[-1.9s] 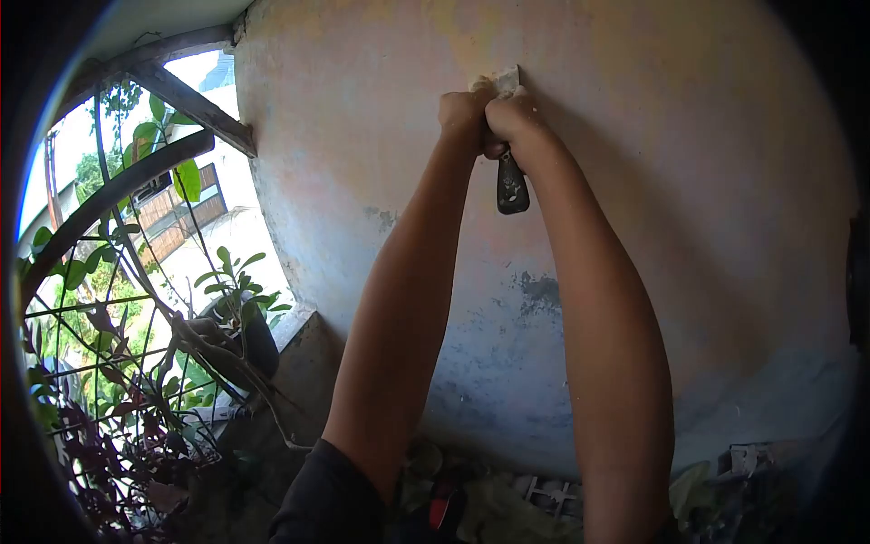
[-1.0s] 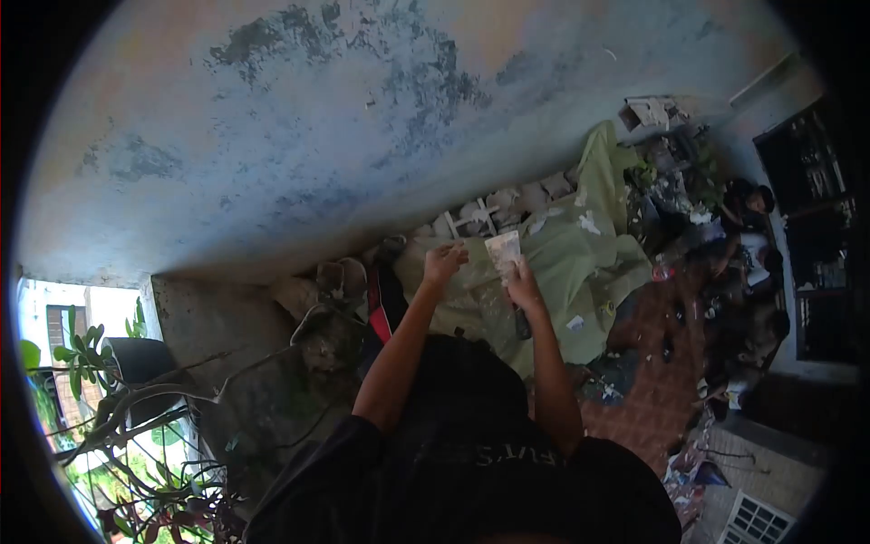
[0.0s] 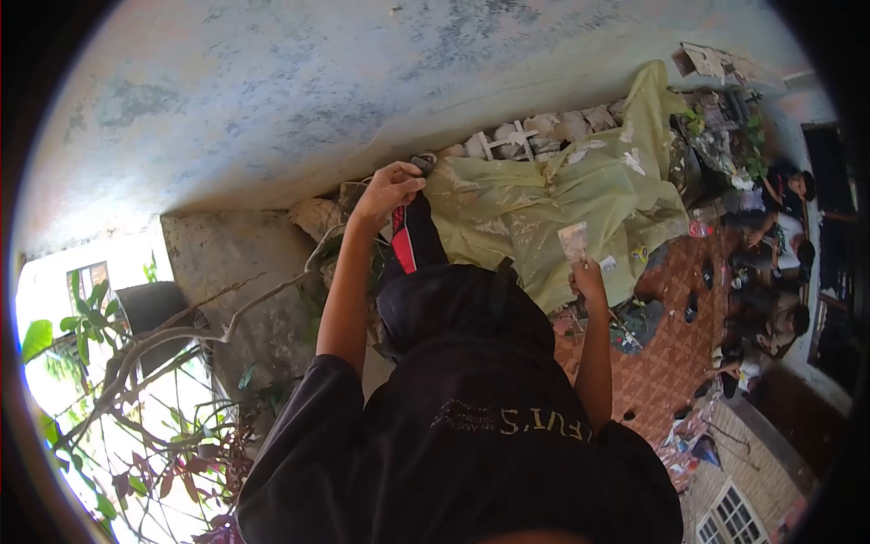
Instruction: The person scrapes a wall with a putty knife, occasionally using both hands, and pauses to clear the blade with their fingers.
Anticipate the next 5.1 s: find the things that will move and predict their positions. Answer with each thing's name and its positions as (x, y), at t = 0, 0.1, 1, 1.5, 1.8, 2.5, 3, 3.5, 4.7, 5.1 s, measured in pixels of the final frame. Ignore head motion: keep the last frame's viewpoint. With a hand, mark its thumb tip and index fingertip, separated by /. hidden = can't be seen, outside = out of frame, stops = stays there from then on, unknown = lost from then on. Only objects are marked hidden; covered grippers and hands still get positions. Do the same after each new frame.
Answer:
putty knife with black handle: (580, 262) (579, 264) (377, 88) outside outside outside hidden outside (569, 255) (568, 258)
left hand: (416, 180)/(417, 172) (393, 170)/(387, 173) (321, 82)/(348, 80) outside outside unknown
right hand: (574, 260)/(574, 261) (573, 261)/(573, 262) (366, 73)/(363, 82) outside outside unknown

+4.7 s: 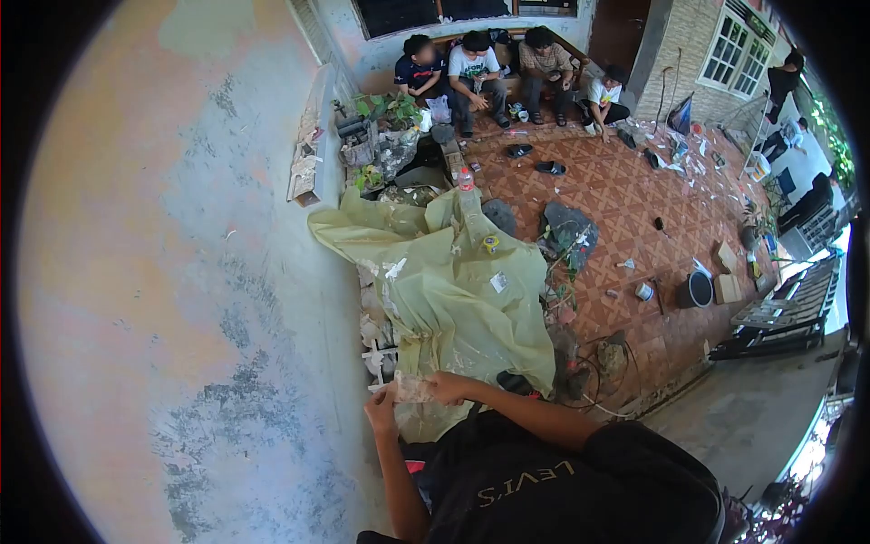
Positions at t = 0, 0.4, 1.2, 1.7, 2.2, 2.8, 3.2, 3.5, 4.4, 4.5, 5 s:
putty knife with black handle: (435, 389) (440, 387) (439, 400) (444, 402) (471, 380) (462, 397) (472, 365) (538, 330) (261, 484) (224, 515) (117, 495)
left hand: (392, 385)/(395, 386) (397, 380)/(400, 380) (396, 399)/(401, 401) (395, 410)/(402, 412) (394, 398)/(398, 402) (416, 402)/(418, 400) (406, 406)/(406, 404) (386, 428)/(388, 434) (258, 493)/(258, 476) (217, 529)/(217, 509) unknown
right hand: (423, 386)/(431, 396) (428, 383)/(435, 394) (427, 399)/(438, 407) (436, 400)/(448, 410) (459, 371)/(468, 382) (452, 388)/(463, 401) (467, 364)/(464, 366) (529, 332)/(533, 337) (247, 485)/(243, 477) (209, 513)/(206, 501) (96, 494)/(110, 494)

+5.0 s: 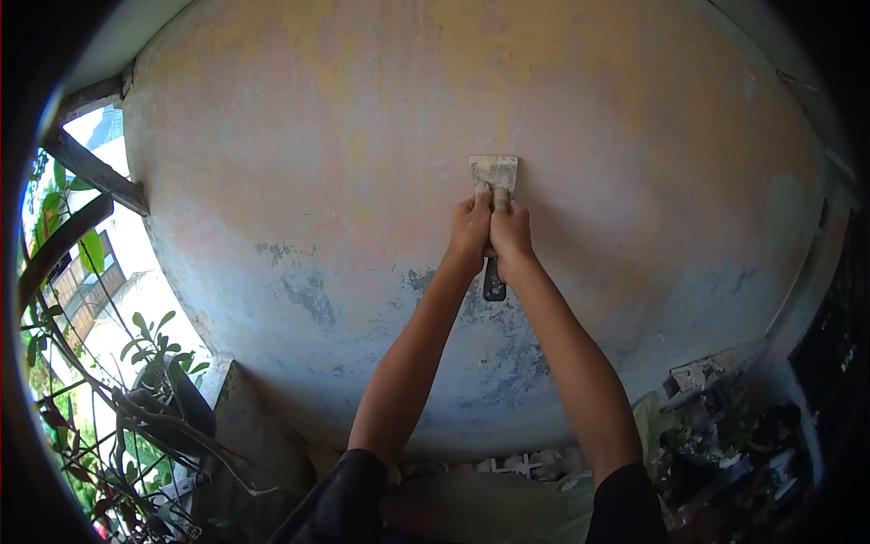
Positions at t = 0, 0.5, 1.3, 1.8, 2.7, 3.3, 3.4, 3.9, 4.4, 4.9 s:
putty knife with black handle: (495, 223) (502, 168) (492, 170) (480, 171) (481, 136) (476, 106) (476, 136) (485, 133) (481, 101) (477, 139)
left hand: (483, 184)/(504, 204) (488, 122)/(504, 143) (475, 131)/(483, 146) (466, 127)/(473, 143) (468, 89)/(472, 105) (465, 62)/(468, 78) (464, 85)/(466, 102) (455, 81)/(458, 102) (454, 49)/(455, 71) (455, 80)/(458, 108)
right hand: (498, 192)/(485, 207) (504, 132)/(489, 146) (484, 135)/(473, 146) (475, 134)/(462, 140) (470, 106)/(465, 105) (468, 79)/(461, 77) (469, 103)/(460, 101) (474, 103)/(472, 101) (466, 71)/(465, 71) (466, 102)/(462, 103)

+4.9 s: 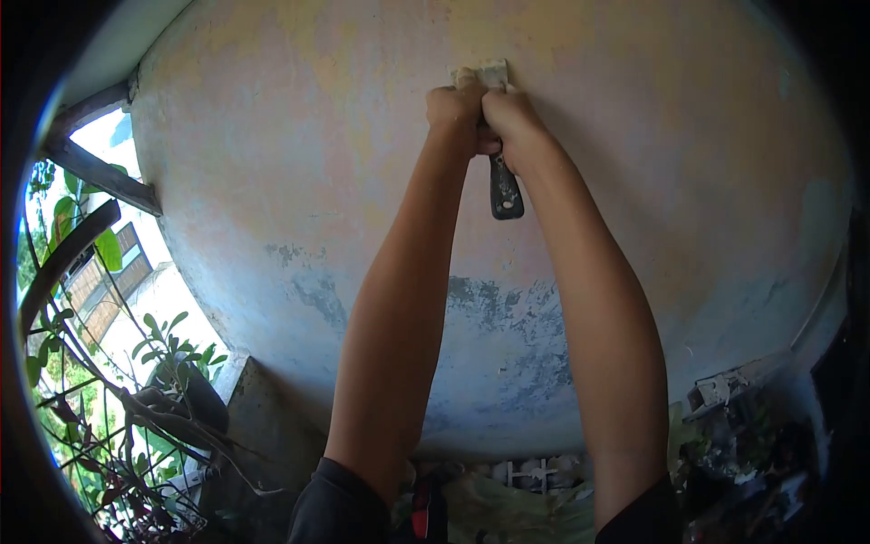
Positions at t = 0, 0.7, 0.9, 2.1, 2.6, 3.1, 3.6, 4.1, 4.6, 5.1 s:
putty knife with black handle: (493, 133) (488, 78) (487, 145) (493, 68) (531, 467) outside outside outside outside outside
left hand: (468, 68)/(473, 98) (461, 24)/(465, 52) (466, 74)/(472, 107) (467, 9)/(468, 29) (509, 430)/(499, 423) (488, 502)/(490, 498) (547, 532)/(554, 526) outside outside outside
right hand: (479, 91)/(474, 93) (473, 49)/(470, 48) (482, 104)/(474, 103) (471, 39)/(468, 39) (520, 458)/(520, 462) outside outside outside outside outside

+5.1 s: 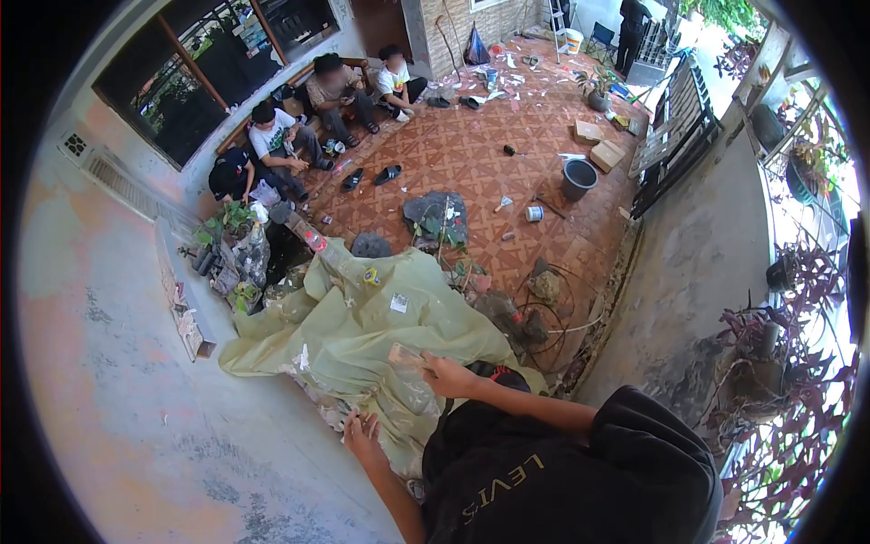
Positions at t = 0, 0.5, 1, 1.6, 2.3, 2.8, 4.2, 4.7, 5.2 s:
putty knife with black handle: (432, 367) (445, 372) (405, 387) (393, 423) (394, 430) (400, 428) (405, 450) (397, 459) (358, 433)
left hand: (355, 419)/(354, 412) (360, 409)/(363, 404) (345, 420)/(346, 410) (328, 445)/(328, 436) (380, 443)/(356, 425) (375, 445)/(360, 424) (380, 465)/(359, 457) (360, 469)/(347, 464) (336, 541)/(332, 540)
right hand: (423, 374)/(423, 362) (430, 361)/(419, 346) (403, 380)/(361, 371) (388, 418)/(367, 412) (384, 437)/(374, 428) (396, 431)/(383, 427) (399, 454)/(388, 444) (393, 465)/(382, 458) (356, 445)/(360, 436)

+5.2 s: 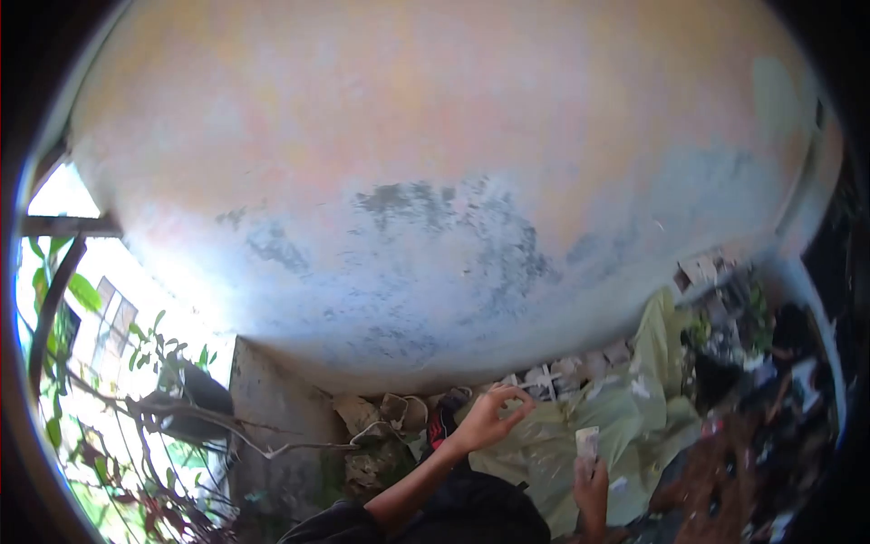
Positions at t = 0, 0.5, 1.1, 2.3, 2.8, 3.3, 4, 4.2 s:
putty knife with black handle: (589, 466) (493, 294) (422, 146) (381, 134) (326, 149) (281, 122) (258, 96) (253, 91)
left hand: (527, 407)/(528, 402) (461, 309)/(460, 296) (404, 117)/(428, 128) (354, 106)/(381, 112) (299, 126)/(328, 122) (254, 102)/(266, 99) (223, 81)/(233, 77) (224, 78)/(233, 75)
right hand: (582, 460)/(583, 463) (494, 272)/(488, 281) (421, 112)/(408, 129) (382, 105)/(372, 138) (314, 122)/(323, 127) (259, 94)/(264, 108) (240, 77)/(246, 81) (224, 81)/(239, 74)

